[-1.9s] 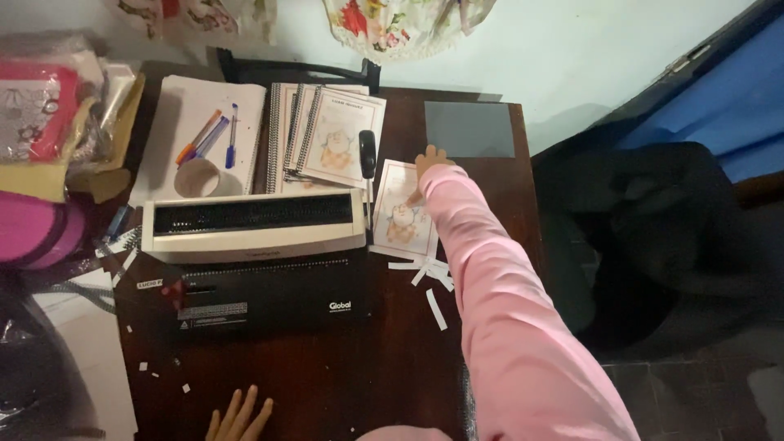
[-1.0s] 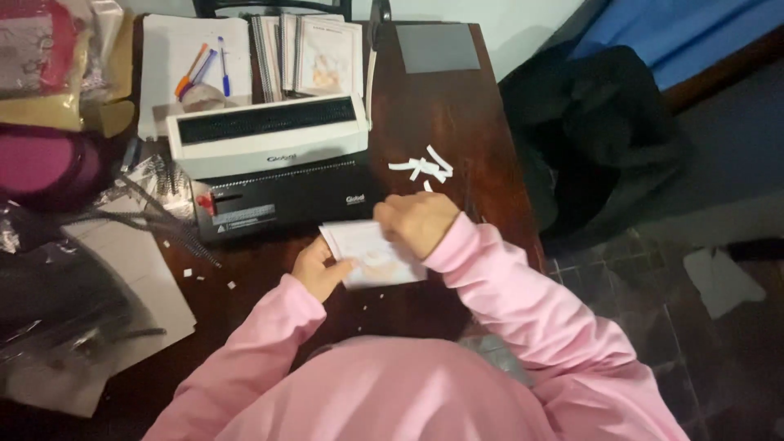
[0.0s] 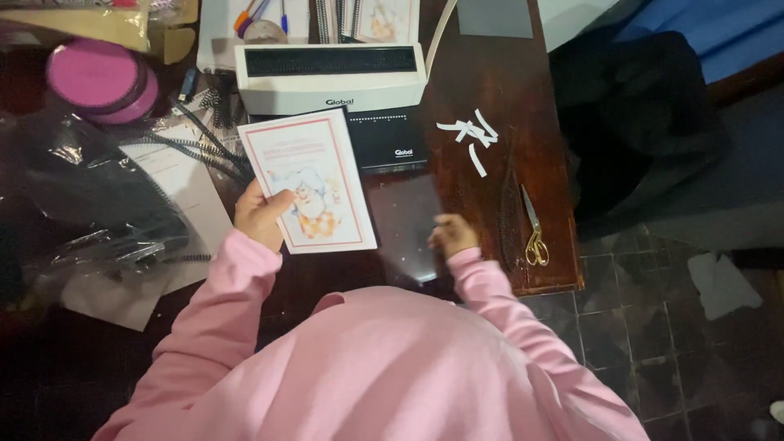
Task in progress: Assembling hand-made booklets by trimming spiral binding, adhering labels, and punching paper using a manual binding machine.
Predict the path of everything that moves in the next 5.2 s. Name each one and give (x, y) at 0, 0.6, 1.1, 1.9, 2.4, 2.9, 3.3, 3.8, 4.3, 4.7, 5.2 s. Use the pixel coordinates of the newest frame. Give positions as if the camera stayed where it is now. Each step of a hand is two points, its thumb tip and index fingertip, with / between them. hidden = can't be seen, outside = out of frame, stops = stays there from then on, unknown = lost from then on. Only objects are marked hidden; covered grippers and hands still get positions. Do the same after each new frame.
illustrated booklet pages with red-bordered cover: (307, 183) (387, 201) (443, 201) (468, 178) (478, 177) stops
clear plastic cover sheet: (407, 230) hidden hidden (370, 222) (390, 235) (393, 233) (393, 223) (397, 231) (383, 209) (375, 195) (379, 191)
black plastic cover sheet: hidden (427, 190) (570, 203) (580, 219) (523, 206) (481, 197) (499, 172) (395, 235) (382, 211) (373, 196) (380, 190)
left hand: (289, 194)/(291, 176) (356, 208)/(358, 192) (414, 205)/(415, 195) (441, 177)/(432, 170) (385, 228)/(369, 185) (381, 235)/(360, 193) (356, 224)/(355, 214) (369, 211)/(362, 199) (376, 213)/(388, 176) (333, 202)/(319, 174) (339, 197)/(334, 183)
right hand: (435, 230)/(435, 221) (423, 225)/(432, 230) (589, 220)/(596, 228) (602, 237)/(606, 247) (551, 218)/(553, 221) (506, 212)/(509, 217) (519, 200)/(518, 190) (436, 223)/(430, 204) (408, 178)/(386, 169) (419, 212)/(417, 195) (408, 210)/(415, 197)

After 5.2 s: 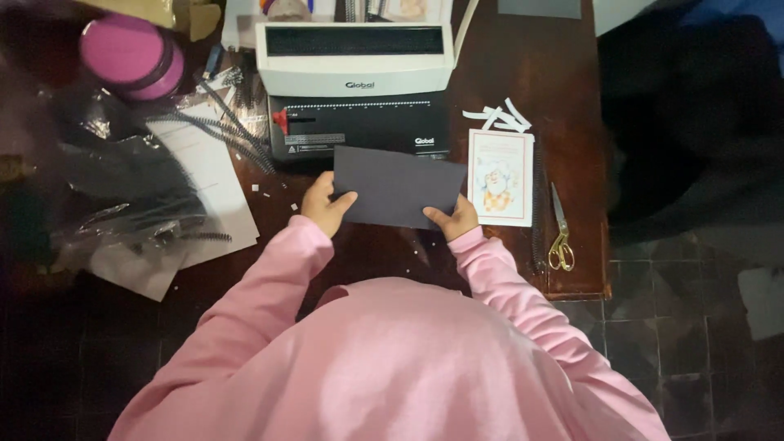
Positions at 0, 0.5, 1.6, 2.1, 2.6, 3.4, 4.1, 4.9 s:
clear plastic cover sheet: (397, 189) (409, 183) (396, 189) (410, 189) (407, 188) (397, 187) (385, 176) (348, 153)
black plastic cover sheet: (397, 189) (410, 184) (402, 191) (410, 192) (407, 190) (398, 189) (383, 177) (346, 150)
left hand: (354, 194)/(349, 180) (356, 195)/(355, 181) (351, 203)/(350, 184) (349, 206)/(349, 190) (344, 205)/(346, 190) (343, 201)/(342, 185) (335, 190)/(332, 176) (347, 178)/(358, 149)
right hand: (425, 211)/(433, 197) (447, 211)/(453, 187) (453, 221)/(456, 194) (449, 222)/(456, 193) (445, 219)/(454, 188) (445, 216)/(449, 193) (424, 198)/(430, 177) (381, 163)/(399, 141)

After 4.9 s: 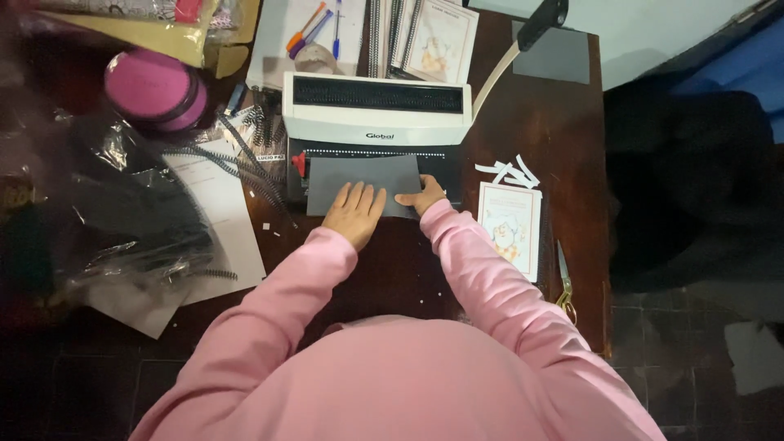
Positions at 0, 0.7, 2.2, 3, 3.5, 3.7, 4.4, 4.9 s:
clear plastic cover sheet: (364, 185) (357, 170) (365, 194) (409, 229) (411, 234) (411, 235) (407, 239) (407, 240)
black plastic cover sheet: (364, 185) (357, 170) (365, 194) (409, 229) (411, 234) (411, 235) (407, 239) (407, 240)
left hand: (366, 215)/(379, 188) (358, 190)/(365, 170) (305, 201)/(303, 198) (356, 224)/(364, 208) (353, 232)/(361, 217) (352, 232)/(360, 218) (347, 236)/(356, 225) (348, 238)/(358, 224)
right hand: (397, 198)/(414, 177) (390, 180)/(415, 165) (415, 211)/(421, 190) (483, 252)/(487, 251) (490, 264)/(492, 265) (487, 264)/(490, 265) (482, 262)/(486, 258) (482, 262)/(486, 259)

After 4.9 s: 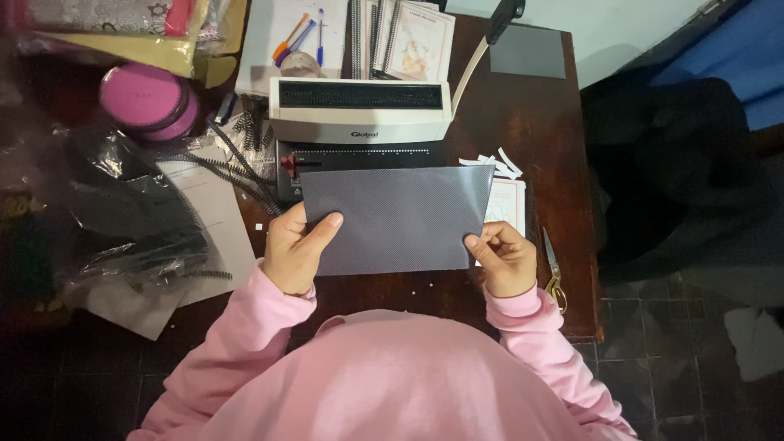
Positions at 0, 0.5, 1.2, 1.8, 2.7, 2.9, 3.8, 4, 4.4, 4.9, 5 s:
clear plastic cover sheet: (396, 220) (391, 221) (386, 207) (358, 188) (345, 165) stops
black plastic cover sheet: (396, 220) (391, 221) (386, 207) (358, 188) (345, 165) stops
left hand: (338, 218)/(347, 205) (334, 220)/(344, 207) (326, 209)/(309, 183) (366, 216)/(371, 191) (348, 181)/(353, 161) (348, 180)/(353, 161) (344, 182)/(350, 162) (350, 195)/(348, 168) (345, 194)/(345, 173) stops
right hand: (470, 240)/(474, 237) (468, 241)/(472, 239) (455, 226)/(460, 228) (407, 199)/(410, 199) (390, 168)/(394, 170) stops

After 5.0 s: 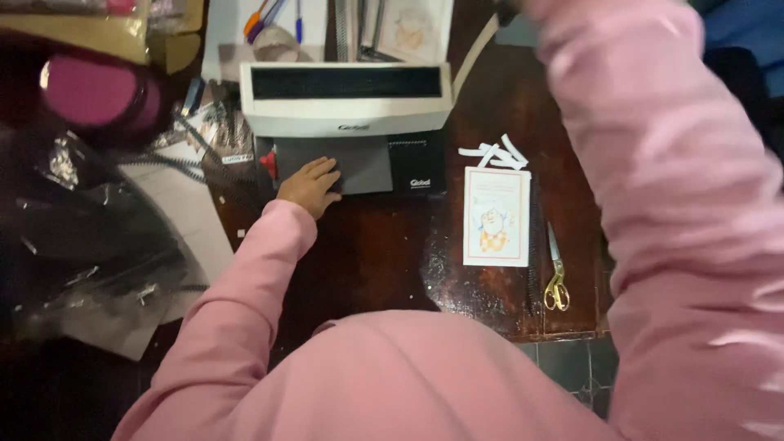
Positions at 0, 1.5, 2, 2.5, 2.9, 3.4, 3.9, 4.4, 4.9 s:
clear plastic cover sheet: (333, 165) (353, 167) (340, 171) (360, 172) (382, 204) (482, 260) (522, 310) (452, 303) (345, 264)
black plastic cover sheet: (333, 165) (337, 162) (337, 169) (370, 176) (399, 214) (524, 289) (587, 369) (536, 327) (456, 268)
binding machine lever with black grip: hidden (495, 198) (491, 165) (490, 40) (497, 27) hidden hidden hidden hidden
left hand: (337, 198)/(337, 173) (353, 193)/(359, 171) (344, 204)/(346, 177) (348, 202)/(348, 177) (383, 227)/(376, 211) (451, 288)/(444, 268) (478, 325)/(469, 281) (400, 282)/(403, 264) (308, 256)/(305, 245)

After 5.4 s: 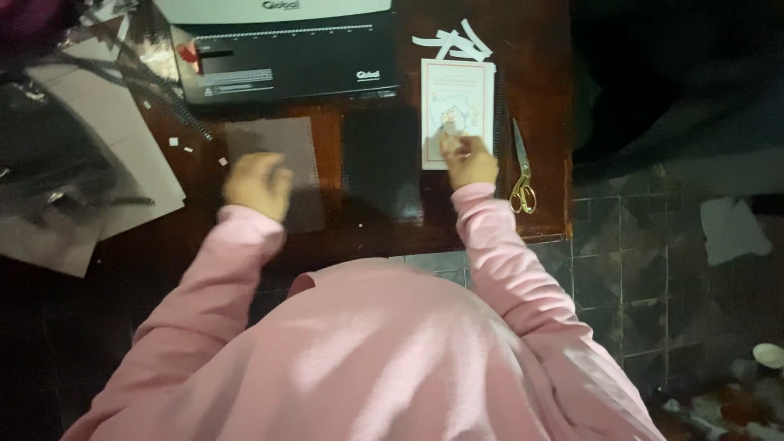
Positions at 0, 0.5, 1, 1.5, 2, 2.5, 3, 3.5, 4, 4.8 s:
illustrated booklet pages with red-bordered cover: (457, 114) (457, 114) (457, 114) (446, 119) (519, 113) (446, 165) (440, 164) (438, 164) (430, 113) (340, 133)
left hand: (289, 174)/(281, 158) (426, 203)/(426, 164) (421, 203)/(416, 167) (418, 200)/(415, 165) (394, 201)/(397, 169) (390, 209)/(395, 182) (397, 222)/(402, 182) (402, 229)/(401, 181) (386, 146)/(379, 123) (301, 164)/(301, 140)
right hand: (443, 149)/(458, 142) (467, 122)/(487, 111) (451, 120)/(483, 103) (451, 113)/(484, 106) (521, 130)/(532, 119) (462, 166)/(466, 156) (455, 160)/(467, 142) (453, 156)/(469, 144) (445, 133)/(451, 114) (453, 174)/(488, 151)

